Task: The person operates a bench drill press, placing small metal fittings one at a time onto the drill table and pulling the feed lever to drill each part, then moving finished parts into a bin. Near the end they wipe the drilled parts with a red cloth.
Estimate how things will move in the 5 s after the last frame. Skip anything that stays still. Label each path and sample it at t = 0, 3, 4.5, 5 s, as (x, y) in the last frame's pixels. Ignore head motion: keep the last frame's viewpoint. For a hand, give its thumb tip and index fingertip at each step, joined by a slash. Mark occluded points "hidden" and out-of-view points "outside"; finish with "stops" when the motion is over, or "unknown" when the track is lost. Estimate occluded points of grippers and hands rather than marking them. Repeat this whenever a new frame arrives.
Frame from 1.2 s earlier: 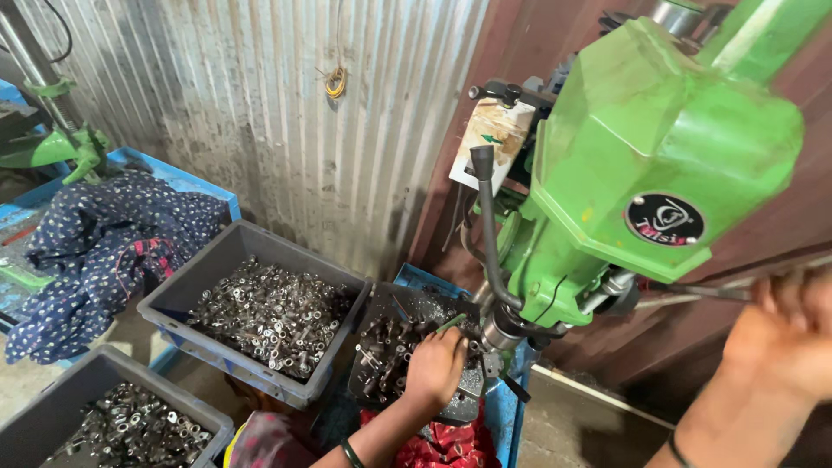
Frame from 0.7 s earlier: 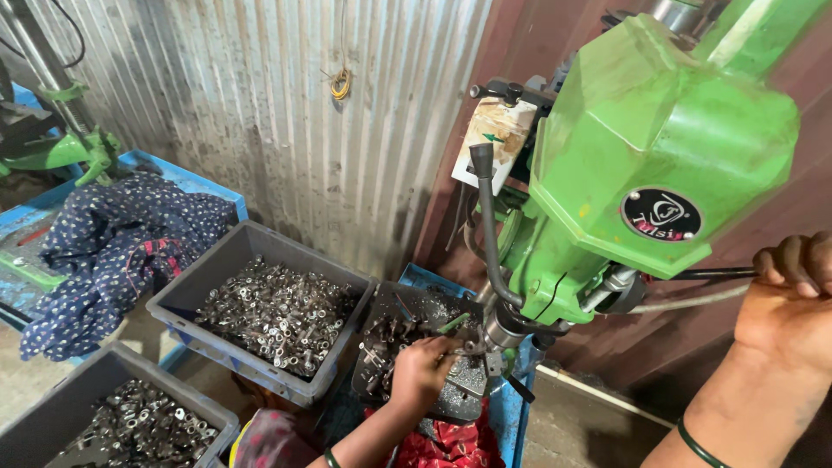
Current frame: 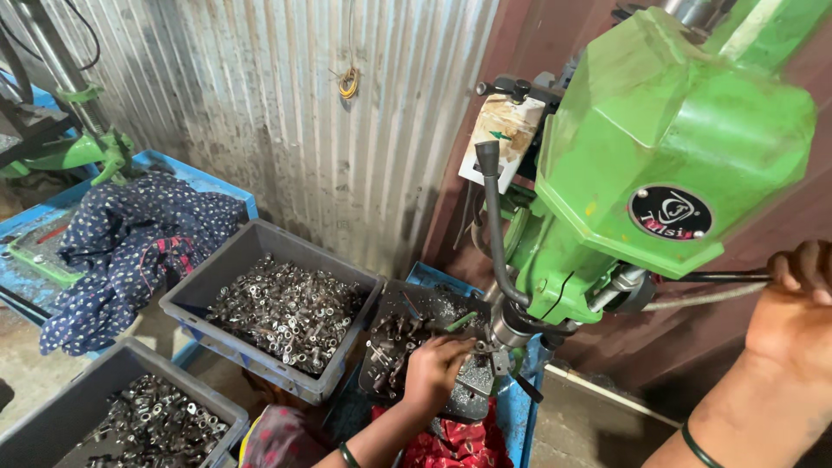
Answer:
black drill press feed lever: (751, 276) (735, 290) (704, 356) (734, 277)
left hand: (466, 358)/(472, 344) (422, 336)/(425, 320) (458, 351)/(456, 341) (457, 350)/(456, 344)
right hand: outside (815, 288)/(799, 331) outside/(792, 423) outside

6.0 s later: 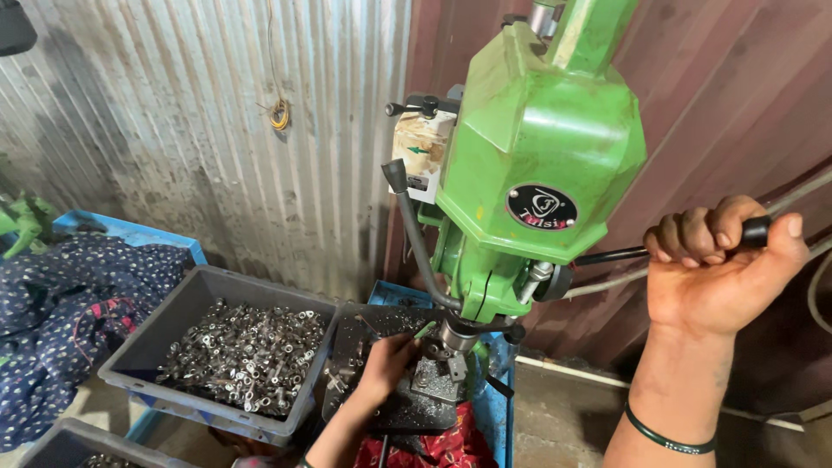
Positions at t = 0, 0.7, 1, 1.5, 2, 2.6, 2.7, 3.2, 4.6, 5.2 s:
black drill press feed lever: (647, 251) (648, 256) (651, 259) (652, 254) (624, 345) (652, 299) (659, 249) (654, 249) (648, 251) (624, 346)
small metal fitting: (429, 348) (431, 362) (362, 301) hidden hidden hidden hidden hidden hidden hidden
left hand: (420, 343)/(420, 355) (427, 355)/(432, 364) (348, 307)/(358, 310) (435, 369)/(433, 356) (432, 360)/(432, 347) (437, 364)/(435, 352) (402, 352)/(409, 339) (380, 340)/(376, 328) (440, 363)/(434, 345) (436, 362)/(430, 351)
right hand: (797, 229)/(722, 263) (803, 233)/(724, 267) (816, 241)/(739, 262) outside/(740, 260) (723, 430)/(676, 421) (786, 331)/(722, 340) (782, 236)/(736, 268) (763, 221)/(730, 255) (796, 232)/(730, 254) (717, 421)/(674, 416)

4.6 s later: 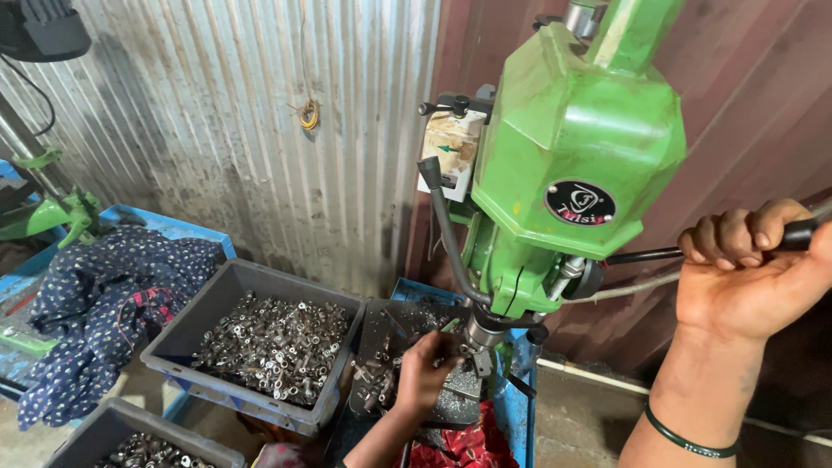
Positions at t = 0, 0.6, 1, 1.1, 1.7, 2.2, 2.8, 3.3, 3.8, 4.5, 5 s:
black drill press feed lever: (680, 252) (652, 349) (678, 311) (685, 273) (682, 278) (654, 351) (687, 262) stops
small metal fitting: hidden hidden hidden hidden hidden hidden hidden hidden hidden (375, 361) (463, 352)
left hand: (461, 361)/(456, 342) (457, 359)/(452, 349) (455, 353)/(452, 350) (454, 349)/(449, 351) (455, 363)/(453, 353) (455, 359)/(451, 350) (410, 333)/(409, 315) (368, 369)/(371, 352) (358, 372)/(348, 351) (376, 371)/(368, 353) (466, 360)/(459, 344)
right hand: outside/(768, 257) (751, 429)/(704, 422) outside/(758, 354) outside/(770, 297) outside/(772, 313) (729, 429)/(711, 423) (761, 264)/(754, 299) (743, 256)/(743, 291) (760, 249)/(757, 291) (764, 257)/(757, 299) (816, 285)/(768, 310)

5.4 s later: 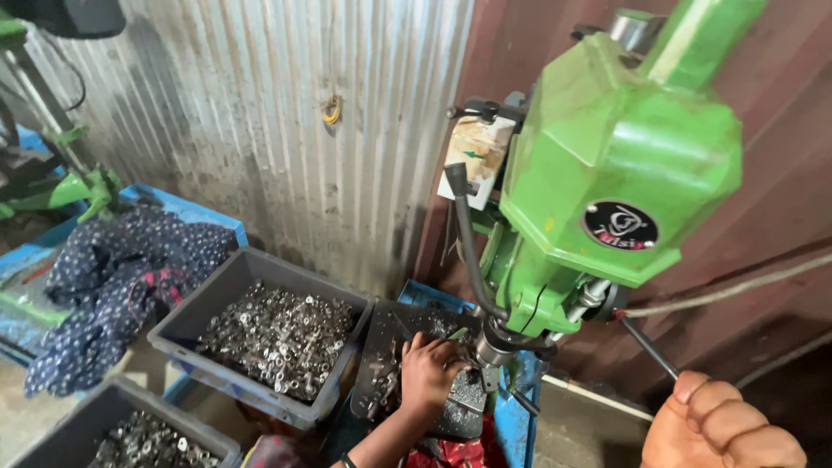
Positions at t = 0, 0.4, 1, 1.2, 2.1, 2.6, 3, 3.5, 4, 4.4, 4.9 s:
black drill press feed lever: (673, 372) (686, 361) (714, 245) (713, 246) (711, 256) (683, 387) (714, 352) (719, 281) stops
small metal fitting: hidden hidden (456, 357) (467, 360) (471, 360) (470, 363) (473, 362) hidden hidden hidden hidden
left hand: (467, 366)/(460, 356) (464, 370)/(461, 356) (455, 357)/(451, 355) (462, 366)/(456, 358) (467, 368)/(464, 357) (460, 368)/(465, 355) (463, 368)/(467, 357) (377, 348)/(376, 333) (416, 349)/(417, 334) (460, 371)/(457, 355) (458, 375)/(452, 365)
right hand: (760, 458)/(735, 454) (809, 442)/(767, 430) outside/(790, 243) outside/(792, 242) outside/(797, 272) (743, 433)/(748, 460) (800, 386)/(782, 407) (801, 280)/(794, 309) (828, 268)/(808, 308) outside/(812, 301) outside/(808, 313)

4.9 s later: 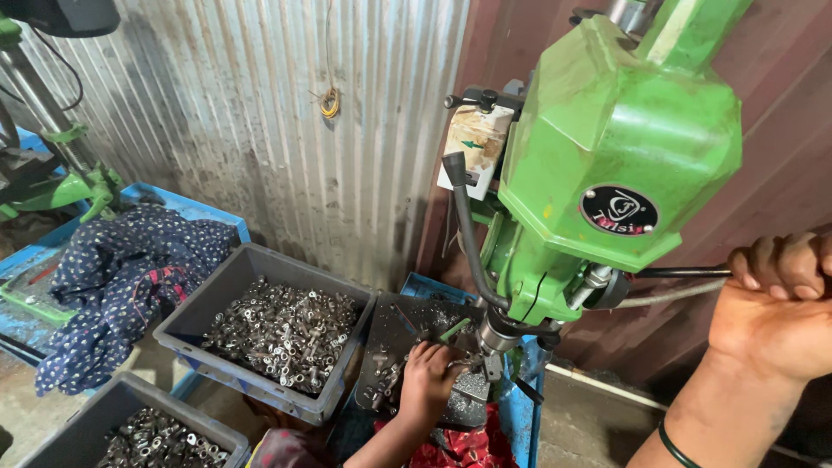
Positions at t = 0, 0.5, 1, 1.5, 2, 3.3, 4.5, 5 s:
black drill press feed lever: (719, 272) (681, 366) (700, 338) (719, 251) (723, 266) (716, 316) (716, 279) (712, 289)
left hand: (461, 365)/(456, 355) (470, 358)/(460, 341) (427, 335)/(420, 310) (451, 346)/(451, 341) (467, 360)/(464, 347) (473, 360)/(471, 345) stops
right hand: outside/(811, 296) (773, 428)/(755, 437) outside/(781, 397) outside/(806, 256) outside/(809, 277) (802, 354)/(778, 370) (830, 276)/(805, 315) outside/(795, 343)

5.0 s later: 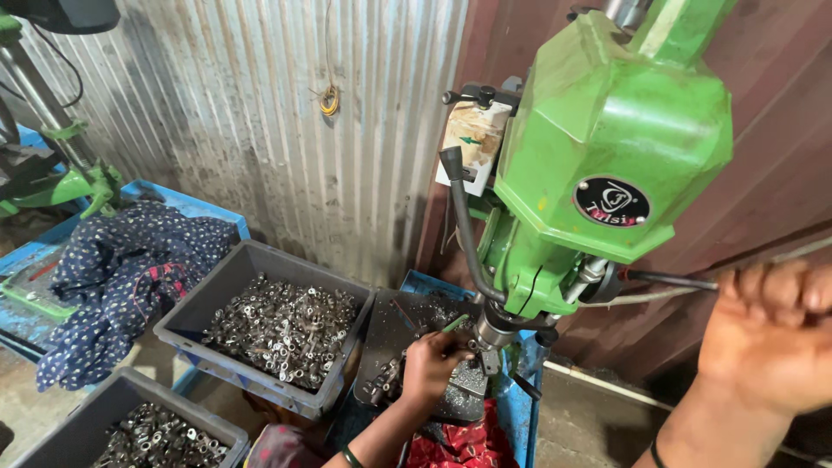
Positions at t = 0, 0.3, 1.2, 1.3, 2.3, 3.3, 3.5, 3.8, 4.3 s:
black drill press feed lever: (709, 285) (674, 358) (721, 247) (720, 248) (679, 353) (720, 270) (713, 269) (710, 272) (706, 286)
small metal fitting: hidden hidden hidden hidden hidden hidden hidden (422, 334) (469, 346)
left hand: (470, 356)/(466, 337) (469, 357)/(462, 342) (462, 349)/(456, 341) (462, 356)/(456, 344) (466, 349)/(466, 339) (427, 328)/(436, 324) (410, 326)/(416, 316) (429, 337)/(428, 321) (468, 355)/(461, 342)
right hand: outside/(790, 338) (744, 427)/(736, 439) outside/(808, 246) (828, 219)/(809, 247) (752, 420)/(735, 433) outside/(803, 301) outside/(795, 303) outside/(795, 302) outside/(790, 339)

